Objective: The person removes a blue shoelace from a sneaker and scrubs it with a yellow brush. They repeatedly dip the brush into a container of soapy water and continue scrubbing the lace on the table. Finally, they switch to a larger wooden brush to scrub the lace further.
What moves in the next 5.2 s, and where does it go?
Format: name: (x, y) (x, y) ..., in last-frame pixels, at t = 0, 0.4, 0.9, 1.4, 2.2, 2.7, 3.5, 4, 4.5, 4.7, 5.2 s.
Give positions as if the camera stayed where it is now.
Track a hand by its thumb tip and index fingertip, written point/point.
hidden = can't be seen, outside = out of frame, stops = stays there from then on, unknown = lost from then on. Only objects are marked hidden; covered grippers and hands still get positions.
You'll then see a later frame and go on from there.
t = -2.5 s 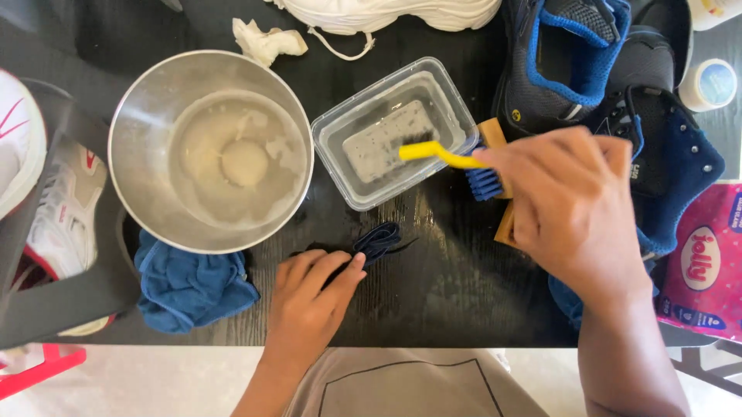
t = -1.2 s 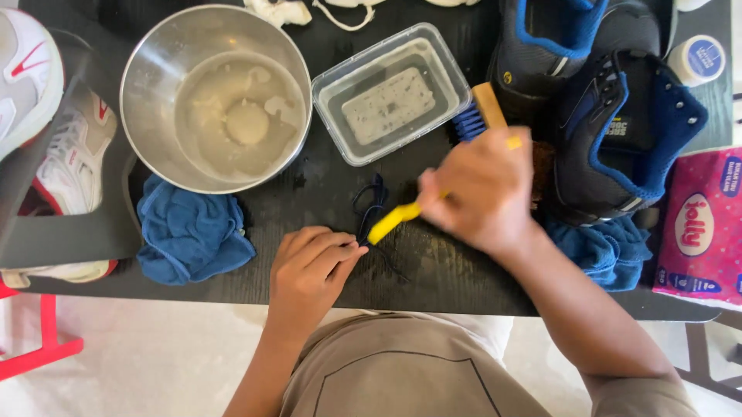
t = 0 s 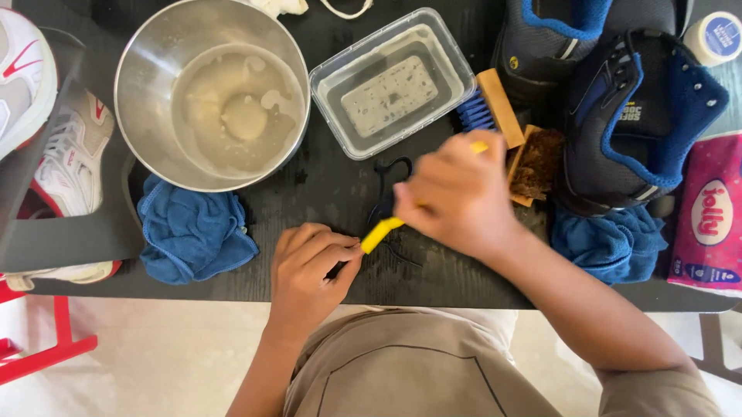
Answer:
yellow cleaning brush: (412, 204) (405, 207) (445, 162) (450, 176) (407, 213) (444, 178) (457, 160) (448, 180) (401, 216) (450, 182) (436, 171)
dark blue shoelace: (378, 214) (371, 219) (372, 220) (370, 222) (368, 225) (367, 223) (374, 236) (371, 236) (366, 231) (379, 231) (380, 236)
left hand: (360, 245)/(357, 256) (361, 247)/(356, 257) (359, 245)/(356, 260) (360, 246)/(355, 262) (358, 247)/(355, 262) (359, 247)/(355, 261) (360, 261)/(348, 276) (362, 261)/(349, 276) (366, 261)/(353, 277) (366, 261)/(351, 278) (360, 261)/(349, 269)
right hand: (418, 169)/(439, 196) (407, 168)/(431, 197) (433, 142)/(453, 172) (443, 120)/(462, 158) (401, 179)/(428, 201) (426, 149)/(449, 179) (440, 133)/(454, 161) (438, 135)/(458, 170) (395, 185)/(419, 208) (438, 147)/(460, 177) (442, 230)/(433, 172)

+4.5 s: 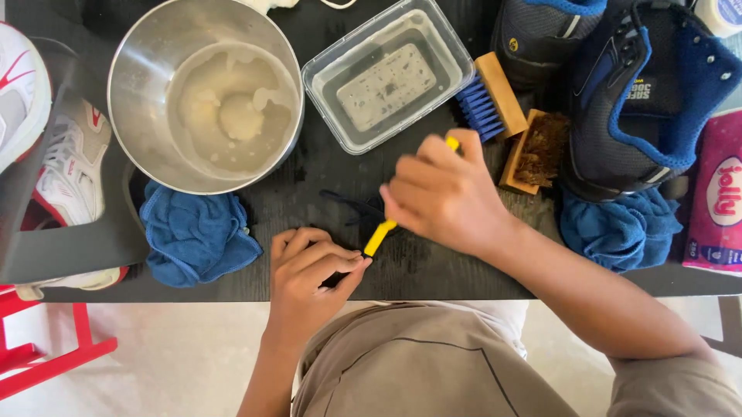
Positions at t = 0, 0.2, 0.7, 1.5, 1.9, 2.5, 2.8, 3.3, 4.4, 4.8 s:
yellow cleaning brush: (401, 208) (449, 171) (433, 160) (421, 203) (419, 220) (379, 247) (384, 226) (391, 226) (463, 167) (468, 150)
dark blue shoelace: (366, 225) (380, 225) (381, 229) (379, 226) (377, 227) (357, 234) (354, 228) (362, 228) (369, 227) (369, 228)
left hand: (368, 256)/(355, 272) (368, 256)/(354, 273) (362, 255)/(352, 264) (360, 240)/(360, 238) (361, 239)/(352, 218) (367, 244)/(363, 229) (360, 244)/(362, 234) (352, 241)/(352, 224) (359, 249)/(361, 243) (358, 251)/(360, 243)
right hand: (393, 177)/(419, 200) (435, 135)/(459, 166) (441, 222)/(431, 162) (413, 245)/(393, 202) (406, 224)/(397, 221) (381, 235)/(363, 247) (378, 231)/(362, 247) (385, 220)/(396, 217) (439, 169)/(458, 162) (444, 142)/(469, 138)

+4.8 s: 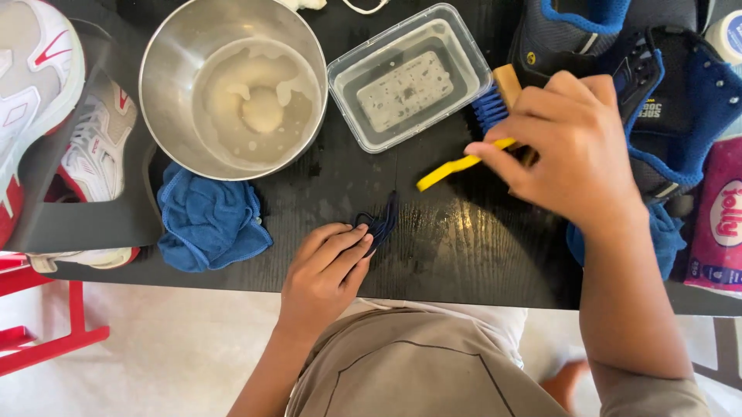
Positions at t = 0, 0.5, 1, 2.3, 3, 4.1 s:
yellow cleaning brush: (481, 155) (431, 205) (435, 184) (451, 190) (466, 168) (487, 251)
dark blue shoelace: (379, 226) (379, 230) (373, 232) (383, 226) (397, 237) (409, 237)
left hand: (366, 247)/(369, 239) (369, 252)/(371, 240) (367, 255)/(370, 244) (368, 255)/(374, 243) (346, 249)/(359, 219) (381, 252)/(404, 234)
right hand: (458, 146)/(483, 143) (415, 204)/(437, 196) (417, 200)/(434, 188) (435, 172)/(450, 179) (484, 174)/(475, 162) (475, 245)/(490, 243)

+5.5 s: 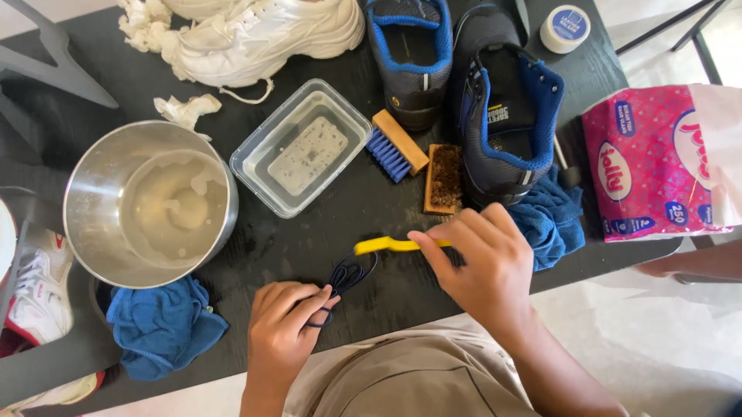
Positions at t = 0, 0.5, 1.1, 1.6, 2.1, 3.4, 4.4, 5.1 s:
yellow cleaning brush: (423, 244) (396, 269) (402, 279) (439, 243) (384, 278) (377, 267) (361, 279) (367, 265)
dark blue shoelace: (343, 279) (340, 279) (342, 280) (342, 281) (341, 279) (337, 277) (333, 279) (329, 272)
left hand: (327, 297)/(329, 294) (323, 297)/(331, 299) (331, 299)/(331, 298) (324, 296)/(329, 300) (319, 298)/(330, 302) (325, 300)/(327, 301) (323, 306)/(325, 307) (321, 297)/(316, 302)
right hand: (402, 235)/(427, 244) (379, 267)/(401, 267) (398, 259)/(412, 265) (413, 233)/(432, 248) (375, 263)/(402, 277) (374, 243)/(376, 251) (358, 255)/(365, 259) (358, 255)/(376, 255)

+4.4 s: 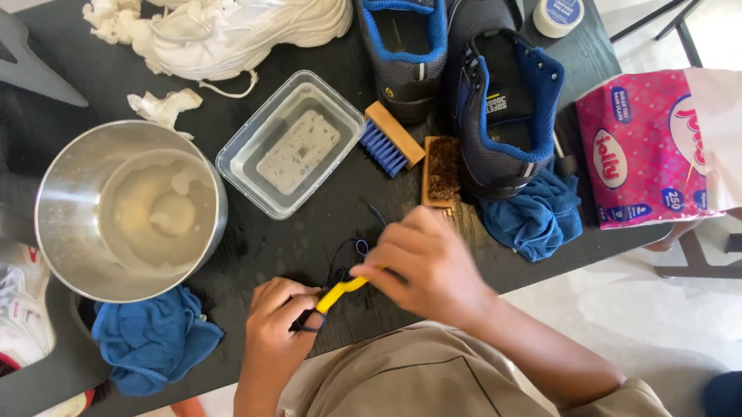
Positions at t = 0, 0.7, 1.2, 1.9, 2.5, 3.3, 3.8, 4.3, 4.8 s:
yellow cleaning brush: (368, 278) (373, 262) (400, 235) (404, 230) (407, 225) (396, 227) (159, 214) (192, 198) (320, 240)
dark blue shoelace: (335, 277) (330, 269) (333, 271) (330, 272) (331, 274) (302, 268) (271, 275) (259, 275) (289, 259)
left hand: (326, 305)/(328, 306) (323, 295)/(319, 301) (324, 297)/(319, 301) (323, 297)/(317, 304) (322, 294)/(315, 302) (300, 287)/(293, 306) (285, 288)/(244, 261) (272, 309)/(248, 289) (284, 288)/(280, 290)
right hand: (363, 253)/(370, 257) (362, 252)/(381, 251) (372, 231)/(396, 234) (382, 218)/(405, 227) (383, 220)/(392, 225) (416, 200)/(430, 215) (199, 205)/(165, 199) (204, 195)/(192, 182) (313, 230)/(324, 224)

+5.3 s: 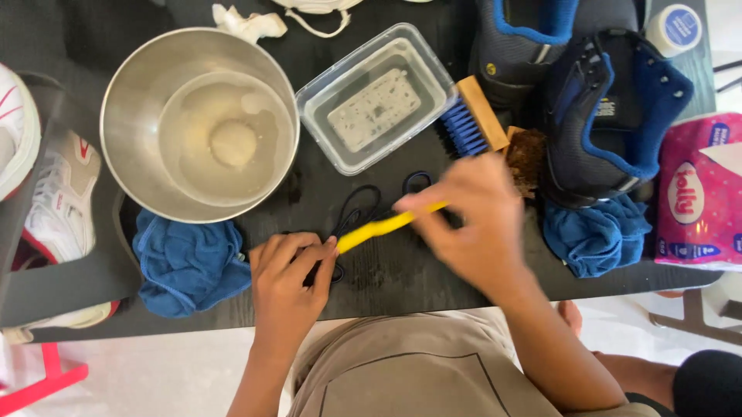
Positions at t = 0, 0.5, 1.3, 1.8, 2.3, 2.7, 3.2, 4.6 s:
yellow cleaning brush: (406, 218) (423, 204) (444, 192) (405, 224) (416, 207) (461, 164) (392, 303) (430, 240)
dark blue shoelace: (350, 222) (348, 225) (352, 224) (349, 228) (349, 221) (350, 227) (348, 241) (358, 240)
left hand: (335, 247)/(336, 254) (336, 250)/(336, 258) (338, 252)/(336, 265) (339, 254)/(333, 263) (340, 252)/(334, 262) (333, 246)/(327, 260) (352, 254)/(340, 213) (354, 254)/(350, 253)
right hand: (409, 189)/(416, 196) (403, 201)/(417, 200) (424, 177)/(443, 186) (412, 195)/(410, 201) (400, 203)/(409, 206) (480, 192)/(465, 192) (379, 241)/(376, 235) (441, 237)/(440, 232)

